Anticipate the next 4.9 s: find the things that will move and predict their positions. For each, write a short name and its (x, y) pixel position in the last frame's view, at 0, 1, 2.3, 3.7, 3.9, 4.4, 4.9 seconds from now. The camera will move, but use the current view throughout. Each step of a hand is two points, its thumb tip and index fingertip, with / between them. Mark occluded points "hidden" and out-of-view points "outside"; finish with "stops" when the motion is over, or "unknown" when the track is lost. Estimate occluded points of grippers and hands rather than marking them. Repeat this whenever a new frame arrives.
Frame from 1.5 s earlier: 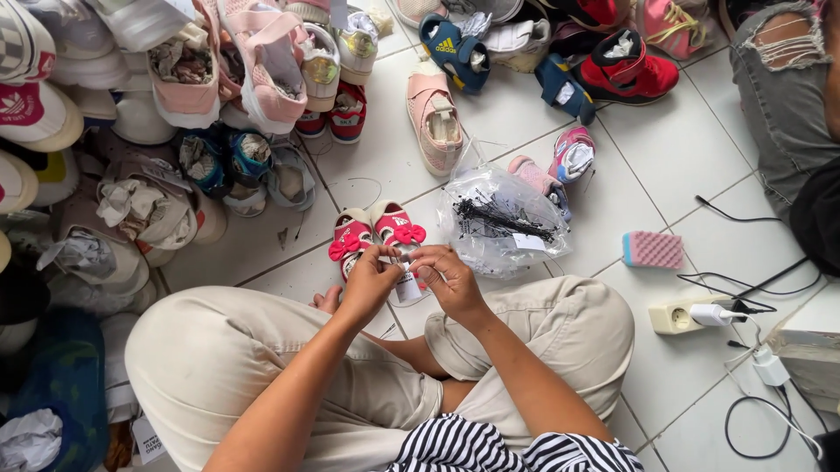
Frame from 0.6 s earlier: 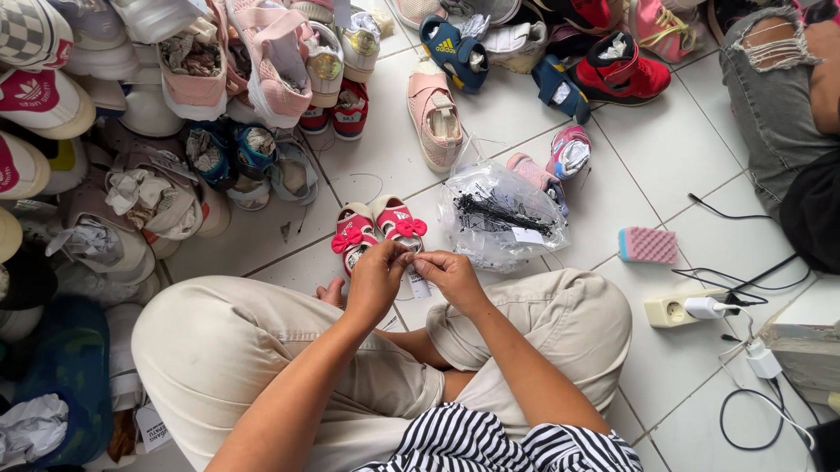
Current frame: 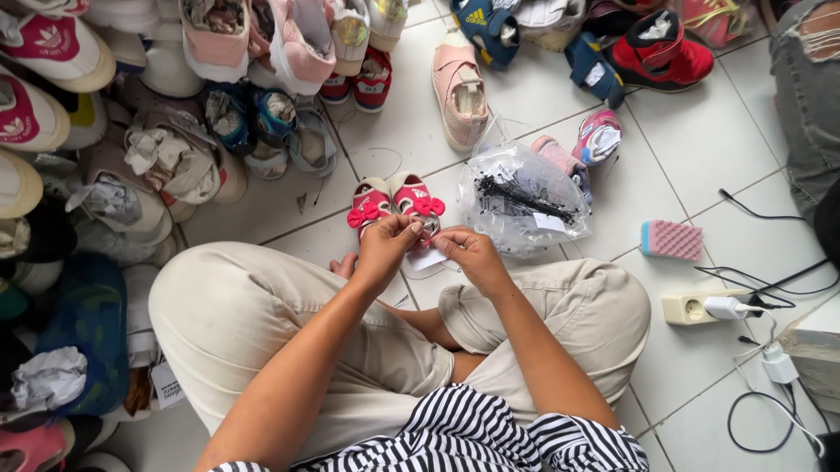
left hand: (419, 225)/(421, 224) (409, 238)/(398, 219) (427, 265)/(427, 269) (414, 247)/(412, 255) (411, 244)/(409, 253) (432, 238)/(430, 238) (430, 230)/(431, 233)
right hand: (434, 243)/(430, 244) (444, 231)/(439, 234) (449, 240)/(445, 243) (427, 248)/(424, 247) (423, 253)/(418, 252) (435, 237)/(439, 242) (443, 236)/(445, 234)

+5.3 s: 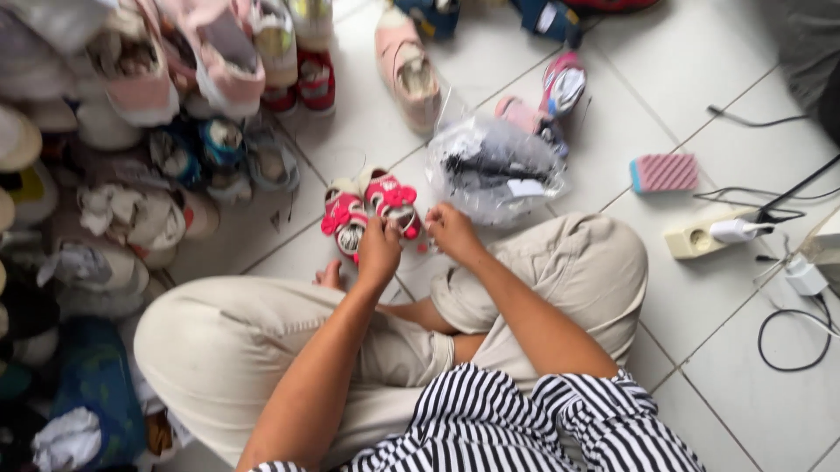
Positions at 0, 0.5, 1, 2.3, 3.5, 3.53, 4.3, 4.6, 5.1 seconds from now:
left hand: (391, 221)/(394, 226) (388, 225)/(395, 231) (400, 227)/(401, 225) (409, 220)/(411, 223) (410, 223)/(413, 228) stops
right hand: (426, 224)/(427, 221) (429, 236)/(422, 214) (419, 212)/(418, 207) (418, 214)/(413, 208) (418, 219)/(414, 218) stops

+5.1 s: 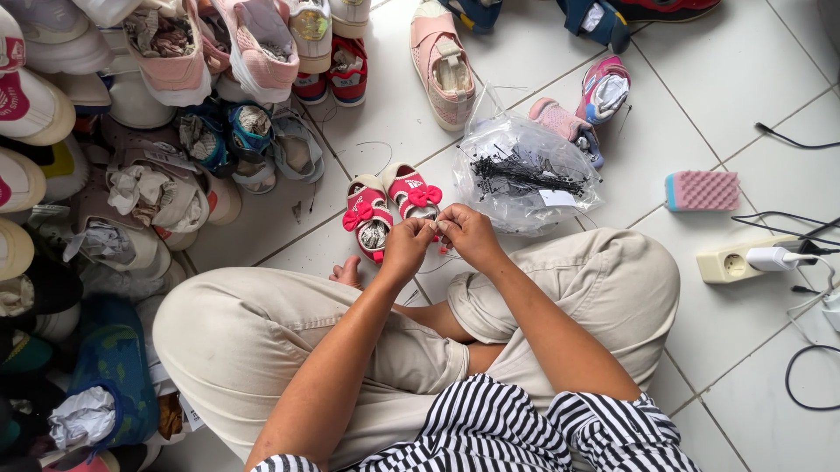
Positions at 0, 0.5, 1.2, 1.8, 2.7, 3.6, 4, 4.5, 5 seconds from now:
pink toddler sandal with bow: (367, 214) (367, 214) (366, 209) (347, 203) (195, 295) (201, 303) (197, 318) (184, 328) (172, 338)
pink toddler sandal with bow: (415, 195) (415, 200) (404, 206) (410, 185) (232, 303) (214, 301) stops
clear plastic bag of black fasteners: (525, 176) (525, 176) (525, 176) (525, 176) (525, 176) (525, 176) (525, 176) (504, 193) (511, 193)
left hand: (433, 224)/(437, 229) (421, 224)/(423, 226) (379, 230)/(343, 221) (372, 232)/(322, 211) (199, 326)/(179, 308) (187, 327)/(167, 318) (179, 341)/(149, 326) (213, 304)/(175, 300) (406, 83)/(394, 65)
right hand: (440, 222)/(435, 223) (439, 246)/(440, 212) (410, 248)/(422, 202) (422, 223)/(434, 189) (223, 324)/(229, 320) (328, 197)/(322, 191) (535, 172)/(527, 165) (504, 225)/(537, 151) (520, 169)/(530, 126)

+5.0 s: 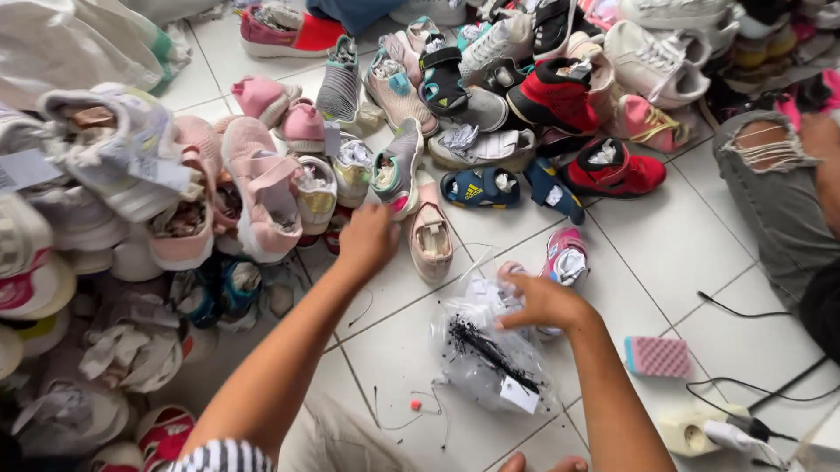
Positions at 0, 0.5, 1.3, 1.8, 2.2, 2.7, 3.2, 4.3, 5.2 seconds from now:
grey knit sneaker with teal collar: (398, 168) (391, 156) (406, 164) (407, 323) (381, 359) (382, 363) (353, 312) (372, 321) (372, 321)
grey knit sneaker with teal collar: (339, 81) (340, 60) (369, 53) (424, 261) (387, 308) (371, 317) (406, 333) (426, 321) (426, 321)
magenta and blue toddler sneaker: (566, 257) (566, 257) (566, 257) (566, 257) (566, 257) (566, 257) (566, 257) (569, 260) (560, 275)
left hand: (394, 232)/(385, 216) (369, 119)/(336, 71) (373, 96)/(343, 59) (356, 313)/(373, 253) (329, 336)/(362, 292) (312, 334)/(334, 291) (383, 359)/(335, 324) (419, 283)/(419, 260) (426, 277)/(431, 253)
right hand: (494, 327)/(504, 281) (373, 227)/(389, 163) (403, 195)/(422, 166) (420, 350)/(426, 296) (408, 382)/(405, 344) (437, 341)/(434, 328) (432, 344)/(444, 336) (570, 270)/(605, 272) (498, 221)/(500, 210)

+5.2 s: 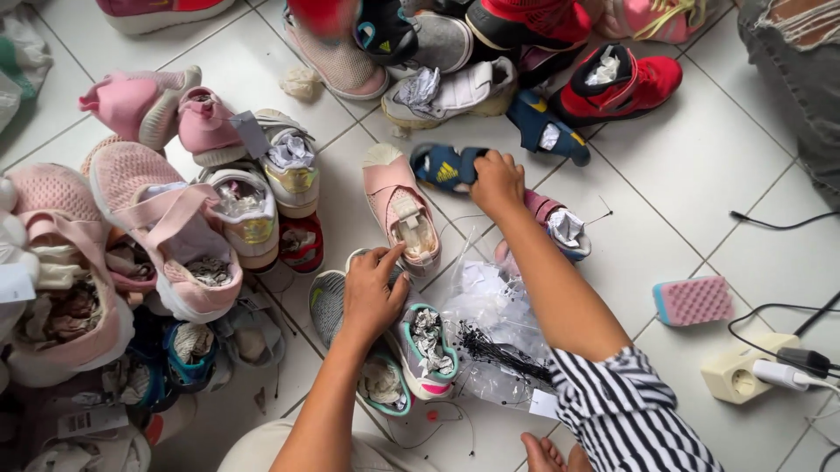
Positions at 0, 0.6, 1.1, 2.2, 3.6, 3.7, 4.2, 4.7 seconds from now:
navy sandal with yellow Adidas logo: (453, 168) (438, 188) (431, 172) stops
red knit sneaker with blue sole block: (322, 13) (322, 13) (233, 51) (490, 139) (470, 169) (470, 169) (455, 170) (389, 196)
red knit sneaker with white sole: hidden (309, 66) (309, 66) (309, 66) (526, 187) (525, 183) (533, 173) (556, 167)
right hand: (477, 182)/(476, 168) (441, 189)/(451, 179) (274, 114)/(253, 78) (429, 179)/(423, 169) (485, 175)/(519, 134) (462, 177)/(509, 130) (434, 229)/(470, 174) (488, 221)/(488, 172)

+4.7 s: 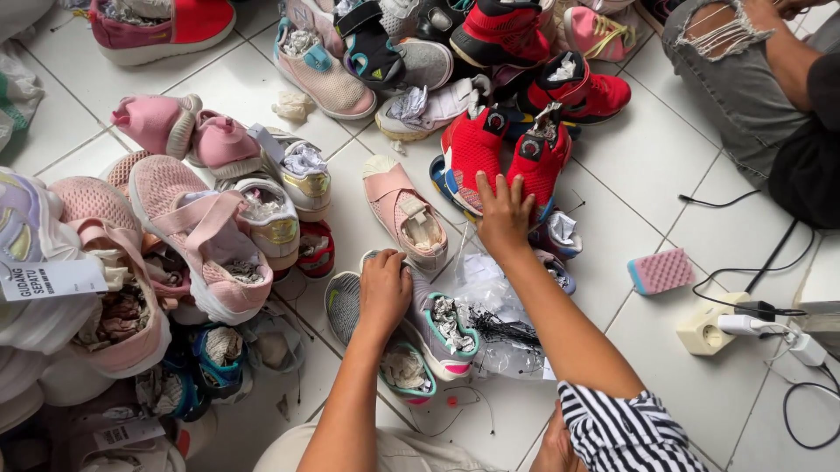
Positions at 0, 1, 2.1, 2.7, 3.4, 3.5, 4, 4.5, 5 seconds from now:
grey knit sneaker with teal collar: (381, 341) (381, 341) (381, 341) (381, 341) (359, 320) (357, 316) (387, 348) stops
red knit sneaker with white sole: (538, 164) (485, 137) (499, 121) stops
magenta and blue toddler sneaker: (558, 233) (558, 233) (560, 180) (435, 127) (483, 180) stops
pale pink toddler shoe with lilac heel: (554, 273) (554, 273) (554, 273) (554, 273) (516, 255) (501, 256) (543, 266) stops
pink sneaker with red sole: hidden hidden hidden hidden hidden hidden (422, 161) (387, 142) (400, 140)
left hand: (406, 269)/(404, 255) (410, 259)/(389, 230) (411, 264)/(402, 238) (415, 271)/(404, 244) (413, 313)/(400, 294) (415, 318)/(401, 302) (373, 288)/(360, 260) (378, 265)/(365, 247) (378, 265)/(368, 248)
right hand: (482, 218)/(479, 173) (482, 154)/(501, 112) (549, 193)/(587, 170) (435, 152)/(447, 112) (541, 270)/(537, 257) (510, 277)/(504, 264) (413, 157)/(434, 157) (376, 152)/(404, 119) (378, 132)/(411, 113)

